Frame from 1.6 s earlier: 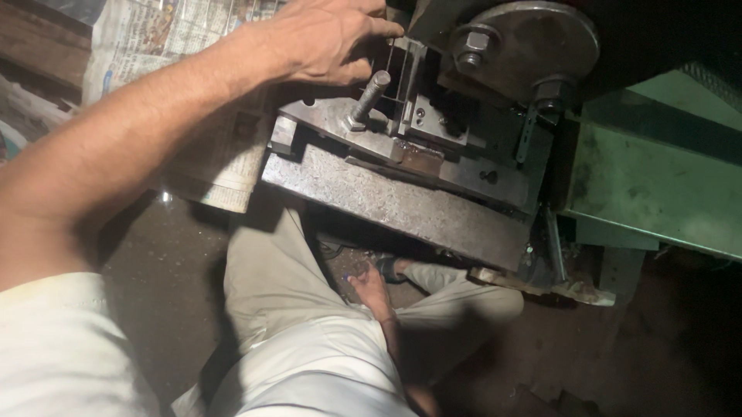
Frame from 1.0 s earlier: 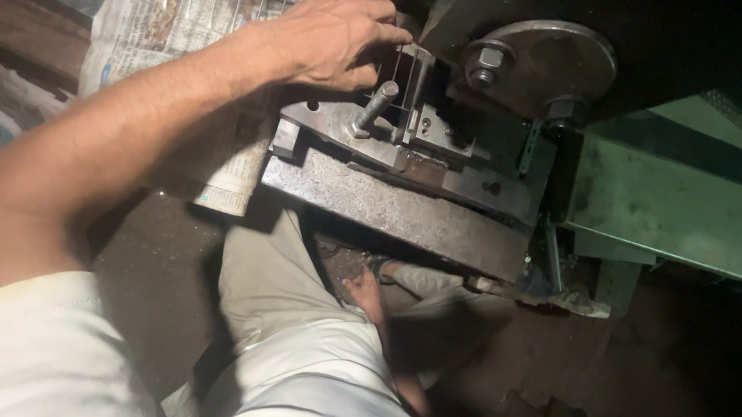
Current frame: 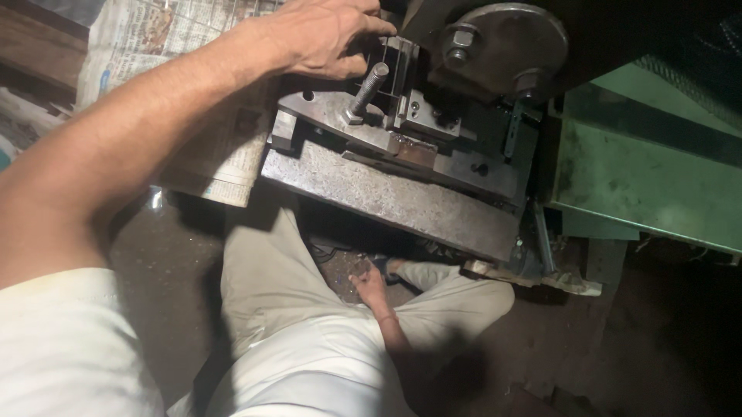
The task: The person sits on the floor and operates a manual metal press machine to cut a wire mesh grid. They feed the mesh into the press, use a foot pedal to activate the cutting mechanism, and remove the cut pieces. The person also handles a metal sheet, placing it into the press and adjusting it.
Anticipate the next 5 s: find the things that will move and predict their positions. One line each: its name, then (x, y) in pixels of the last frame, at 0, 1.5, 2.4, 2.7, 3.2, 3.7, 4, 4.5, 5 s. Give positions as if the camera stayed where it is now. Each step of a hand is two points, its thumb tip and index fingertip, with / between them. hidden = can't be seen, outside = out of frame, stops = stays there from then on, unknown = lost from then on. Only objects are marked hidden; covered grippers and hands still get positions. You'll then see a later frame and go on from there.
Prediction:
ladder-like metal mesh strip: (388, 67) outside outside outside outside outside outside outside outside
left hand: (359, 67)/(391, 21) (345, 32)/outside (342, 24)/outside (336, 27)/outside (330, 30)/outside (361, 19)/(376, 8) (358, 13)/(375, 0) (377, 23)/(395, 7) outside

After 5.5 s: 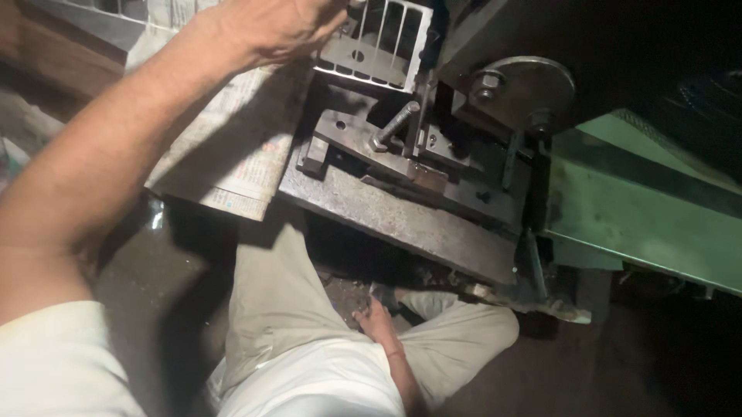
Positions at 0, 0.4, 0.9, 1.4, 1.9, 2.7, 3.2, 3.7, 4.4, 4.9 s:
ladder-like metal mesh strip: (209, 12) (206, 17) (196, 69) (209, 74) (221, 84) (299, 165) (298, 223) (294, 279) (349, 287) (383, 320)
left hand: (338, 19)/(348, 3) (346, 21)/(377, 11) (348, 96)/(380, 82) (362, 119)/(390, 105) (353, 148)/(397, 114) (34, 56)/(104, 38) (11, 145)/(36, 125) (21, 266)/(49, 235) (209, 290)/(202, 253) (192, 304)/(218, 266)
right hand: (355, 313)/(364, 297) (348, 297)/(352, 275) (407, 215)/(423, 191) (333, 206)/(365, 167) (291, 157)/(311, 127) (410, 243)/(411, 199) (539, 345)/(536, 316) (519, 352)/(519, 340) (539, 367)/(540, 357) (544, 367)/(553, 362)

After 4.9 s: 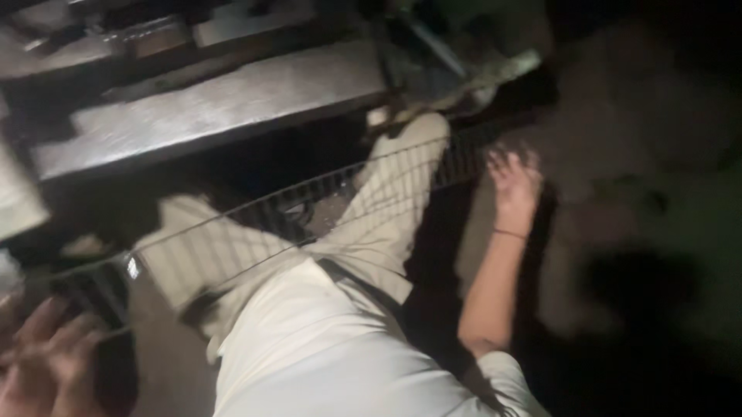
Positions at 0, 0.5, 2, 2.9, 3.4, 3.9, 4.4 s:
ladder-like metal mesh strip: (267, 226) (399, 187) hidden hidden hidden hidden hidden
right hand: (512, 154)/(521, 142) (531, 174)/(538, 169) (656, 127)/(687, 115) (494, 67)/(507, 70) (486, 82)/(499, 86) (496, 69)/(510, 68) (540, 21)/(532, 16)

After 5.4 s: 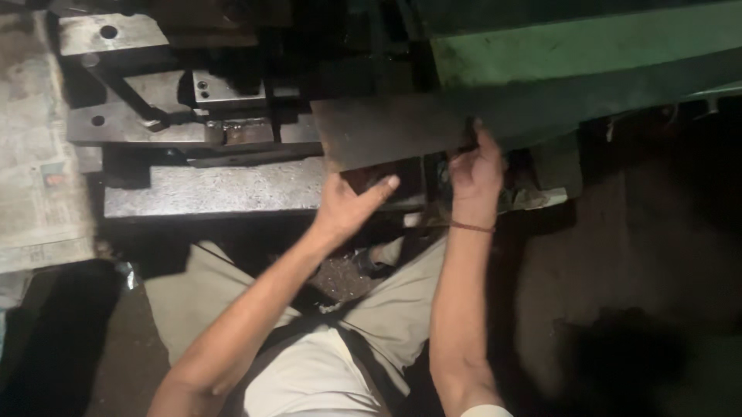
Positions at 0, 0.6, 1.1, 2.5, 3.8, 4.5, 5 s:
long dark metal sheet: (522, 110) (515, 89) (496, 99) (501, 43) (467, 56) (467, 62) (462, 61)
left hand: (395, 181)/(366, 135) (343, 135)/(304, 114) (343, 164)/(351, 186) (337, 82)/(331, 73) (305, 98)/(323, 97) (320, 98)/(333, 87) (317, 97)/(331, 104)
right hand: (481, 127)/(477, 114) (498, 124)/(483, 112) (471, 124)/(472, 117) (486, 52)/(476, 56) (413, 82)/(427, 64) (435, 84)/(442, 75) (419, 89)/(434, 72)

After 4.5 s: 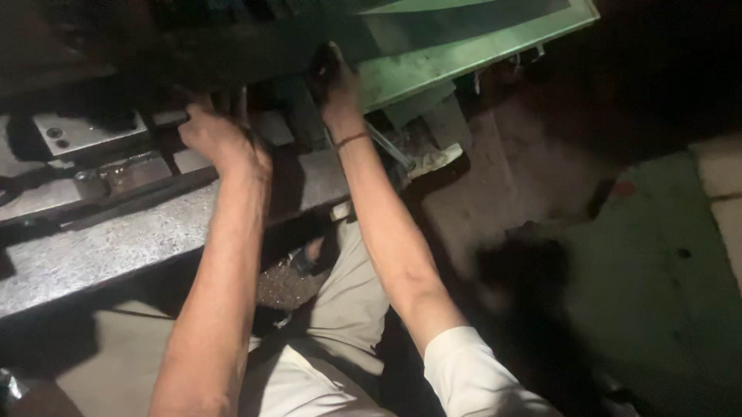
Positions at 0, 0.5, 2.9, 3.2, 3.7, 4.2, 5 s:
long dark metal sheet: (342, 37) (336, 37) (389, 41) (377, 43) (368, 35) (366, 24) (357, 22)
left hand: (193, 98)/(205, 83) (187, 97)/(208, 104) (243, 83)/(251, 82) (242, 97)/(260, 109) (230, 102)/(254, 111) (238, 105)/(253, 109) (246, 107)/(246, 90)
right hand: (314, 64)/(320, 53) (301, 72)/(312, 51) (314, 56)/(312, 25) (343, 61)/(334, 38) (353, 47)/(340, 39) (352, 42)/(337, 34) (357, 42)/(342, 30)

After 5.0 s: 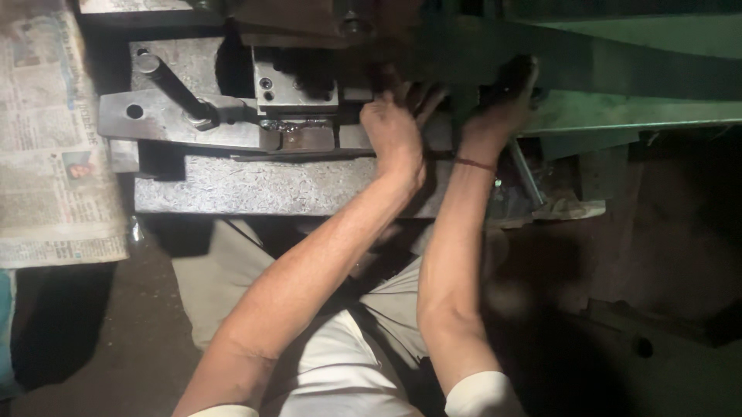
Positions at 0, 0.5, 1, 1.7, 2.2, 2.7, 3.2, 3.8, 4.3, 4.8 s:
long dark metal sheet: (556, 60) (558, 55) (549, 63) (570, 76) (564, 65) (559, 62) stops
left hand: (400, 105)/(410, 90) (394, 97)/(410, 95) (402, 103)/(406, 85) (387, 74)/(411, 73) (394, 72)/(413, 64) (391, 84)/(404, 72) (392, 80)/(407, 74) (394, 75)/(411, 85) (398, 77)/(417, 70) (400, 82)/(416, 72)
right hand: (536, 74)/(524, 51) (536, 69)/(526, 48) (533, 74)/(520, 52) (571, 71)/(563, 52) (551, 77)/(559, 55) (539, 82)/(554, 54) (541, 74)/(547, 50) (548, 72)/(552, 45) (539, 81)/(547, 53) (537, 77)/(548, 48)

